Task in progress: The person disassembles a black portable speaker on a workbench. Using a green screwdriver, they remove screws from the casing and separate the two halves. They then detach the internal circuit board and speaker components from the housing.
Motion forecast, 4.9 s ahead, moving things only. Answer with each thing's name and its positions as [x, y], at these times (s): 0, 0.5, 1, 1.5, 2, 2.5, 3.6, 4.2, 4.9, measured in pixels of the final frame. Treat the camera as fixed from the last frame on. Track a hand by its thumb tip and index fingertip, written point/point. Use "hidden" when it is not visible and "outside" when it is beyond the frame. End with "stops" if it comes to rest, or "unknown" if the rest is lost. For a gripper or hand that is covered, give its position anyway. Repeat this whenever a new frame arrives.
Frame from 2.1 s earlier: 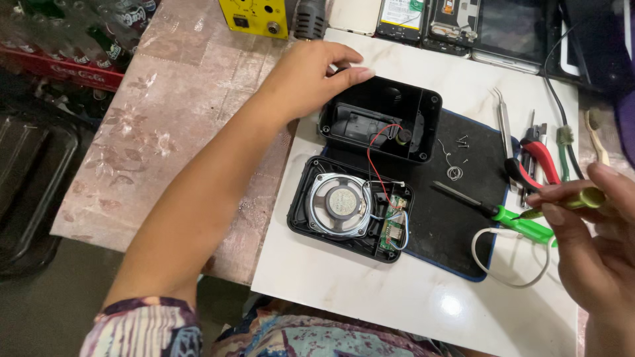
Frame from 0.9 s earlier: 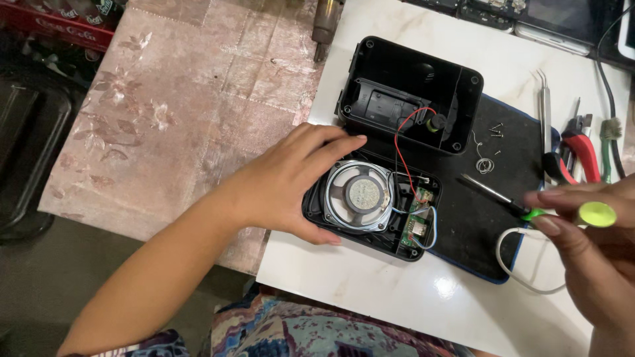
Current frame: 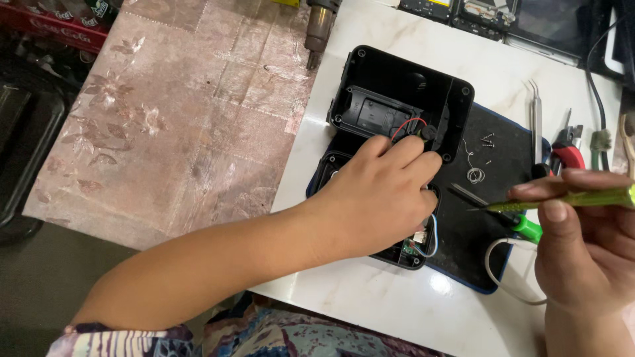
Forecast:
yellow-green precision screwdriver: [561, 201] [546, 208] [541, 209] [531, 219] [522, 222] [468, 205] [460, 206] [458, 204] [453, 203]
blue and white speaker wire with plug: [435, 226] [435, 226] [424, 231] [419, 233] hidden hidden [430, 235] hidden hidden
left hand: [418, 221]/[406, 213] [423, 201]/[436, 207] [419, 225]/[418, 229] [415, 238]/[415, 224] [421, 236]/[423, 245] [425, 231]/[410, 236] [429, 233]/[410, 232] [421, 231]/[406, 237] [416, 227]/[404, 225]
right hand: [555, 200]/[567, 190] [543, 209]/[559, 190] [541, 210]/[563, 180] [524, 224]/[548, 199] [492, 214]/[496, 202] [453, 210]/[452, 182] [438, 210]/[439, 182] [440, 210]/[442, 181] [434, 211]/[439, 182]

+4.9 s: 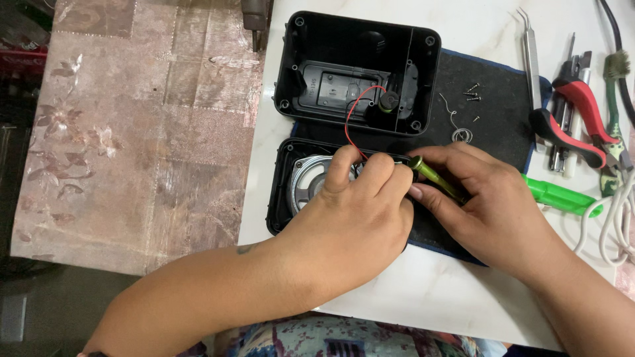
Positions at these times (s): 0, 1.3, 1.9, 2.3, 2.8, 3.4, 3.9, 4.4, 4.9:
yellow-green precision screwdriver: [437, 178] [435, 178] [434, 178] [433, 177] [432, 178] [475, 170] [447, 237] [453, 232] [446, 223]
left hand: [391, 216]/[379, 214] [388, 222]/[379, 220] [389, 224]/[378, 224] [388, 225]/[380, 219] [387, 226]/[382, 216] [373, 278]/[406, 145] [375, 277]/[396, 182] [382, 277]/[394, 177] [380, 270]/[396, 171]
right hand: [416, 192]/[418, 156] [414, 192]/[418, 158] [416, 192]/[416, 158] [413, 192]/[416, 158] [412, 193]/[417, 158] [436, 201]/[441, 168] [437, 257]/[426, 235] [431, 234]/[427, 234] [426, 221]/[430, 226]

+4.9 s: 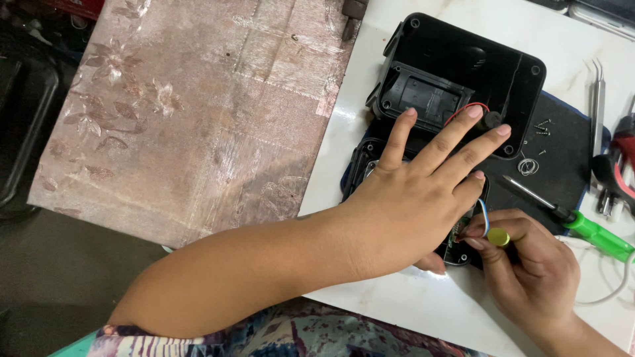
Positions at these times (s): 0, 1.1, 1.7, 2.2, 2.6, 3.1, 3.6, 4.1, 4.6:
yellow-green precision screwdriver: [497, 237] [504, 240] [498, 240] [495, 258] [498, 260] [532, 240] [580, 215] [581, 204] [540, 192]
blue and white speaker wire with plug: [484, 213] [489, 214] [485, 214] [488, 223] [490, 224] [505, 217] [522, 202] [511, 203] [525, 202]
left hand: [436, 272]/[468, 182] [441, 273]/[474, 176] [442, 275]/[470, 180] [444, 276]/[477, 191] [442, 272]/[476, 192] [444, 277]/[478, 192] [499, 256]/[537, 166] [515, 220]/[581, 170] [502, 206]/[524, 196]
right hand: [476, 233]/[480, 238] [478, 230]/[482, 237] [480, 247]/[480, 238] [489, 249]/[478, 239] [484, 248]/[481, 241] [497, 235]/[500, 231] [528, 228]/[525, 206] [525, 220]/[537, 202] [507, 205]/[499, 179]

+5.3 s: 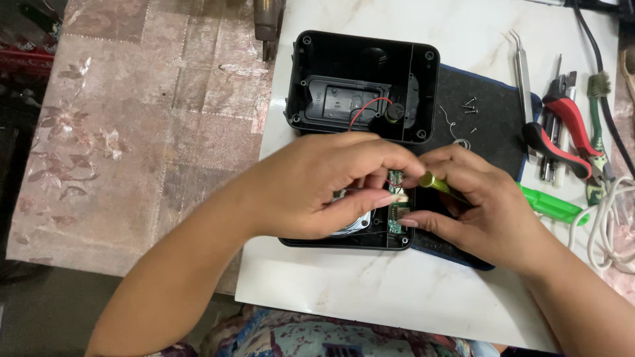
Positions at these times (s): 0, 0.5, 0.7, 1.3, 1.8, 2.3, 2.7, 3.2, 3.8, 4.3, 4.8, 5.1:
yellow-green precision screwdriver: [443, 187] [440, 186] [437, 187] [477, 172] [456, 180] [431, 189] [411, 185] [431, 179] [460, 174] [439, 197] [445, 181] [582, 159]
blue and white speaker wire with plug: [391, 196] [334, 211] [325, 214] [348, 209] [367, 199] [367, 199] [367, 199] [367, 199] [367, 199] [367, 199] [367, 199] hidden
left hand: [387, 200]/[421, 174] [309, 256]/[321, 252] [280, 252]/[292, 250] [333, 235]/[320, 225] [344, 261]/[336, 240] [381, 219]/[394, 161] [382, 220]/[376, 200] [372, 218]/[368, 187] [371, 205]/[367, 183] [368, 213]/[368, 190] [367, 209]/[379, 182] [389, 211]/[391, 190]
right hand: [407, 223]/[409, 185] [405, 222]/[409, 184] [408, 219]/[409, 183] [448, 170]/[445, 157] [441, 182]/[428, 167] [413, 202]/[409, 172] [413, 204]/[408, 177] [432, 190]/[420, 170] [442, 190]/[437, 167] [460, 180]/[414, 169] [453, 176]/[425, 164] [515, 139]/[515, 129]

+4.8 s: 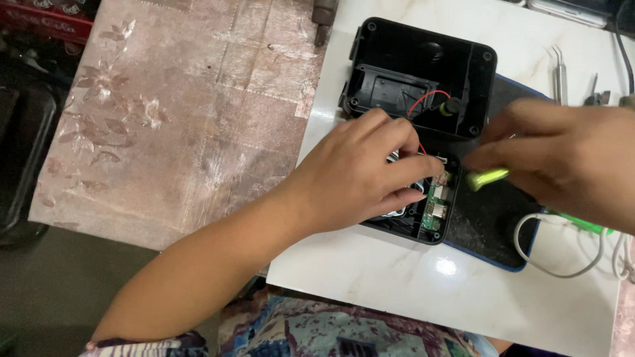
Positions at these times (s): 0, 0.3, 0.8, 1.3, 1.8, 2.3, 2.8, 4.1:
yellow-green precision screwdriver: [489, 178] outside [509, 178] [481, 183] stops
left hand: [415, 197]/[433, 171] [439, 200]/[441, 180] [433, 178]/[431, 171] [441, 169]/[428, 169] [442, 173]/[429, 167] [450, 172]/[435, 163] [450, 173]/[434, 163] [448, 177]/[435, 172]
right hand: [497, 173]/[470, 159] [570, 139]/[571, 129] [479, 176]/[471, 158] [451, 194]/[445, 181] [440, 207]/[459, 205] [442, 209]/[450, 199] stops

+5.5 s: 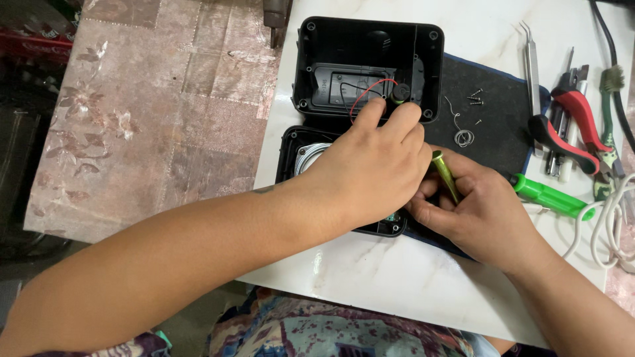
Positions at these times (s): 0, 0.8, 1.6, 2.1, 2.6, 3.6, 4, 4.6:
yellow-green precision screwdriver: [446, 177] [448, 178] [445, 180] [441, 182] [439, 182] [446, 183] [446, 185] [466, 180]
left hand: [408, 170]/[397, 153] [410, 170]/[406, 161] [397, 182]/[388, 170] [392, 184]/[390, 159] [388, 178]/[391, 164] [389, 175]/[387, 166] [394, 184]/[394, 172] [392, 227]/[401, 172]
right hand: [410, 207]/[422, 195] [407, 203]/[418, 197] [409, 206]/[405, 146] [398, 206]/[402, 150] [399, 204]/[401, 146] [401, 205]/[402, 153] [397, 216]/[403, 155] [430, 189]/[431, 173]

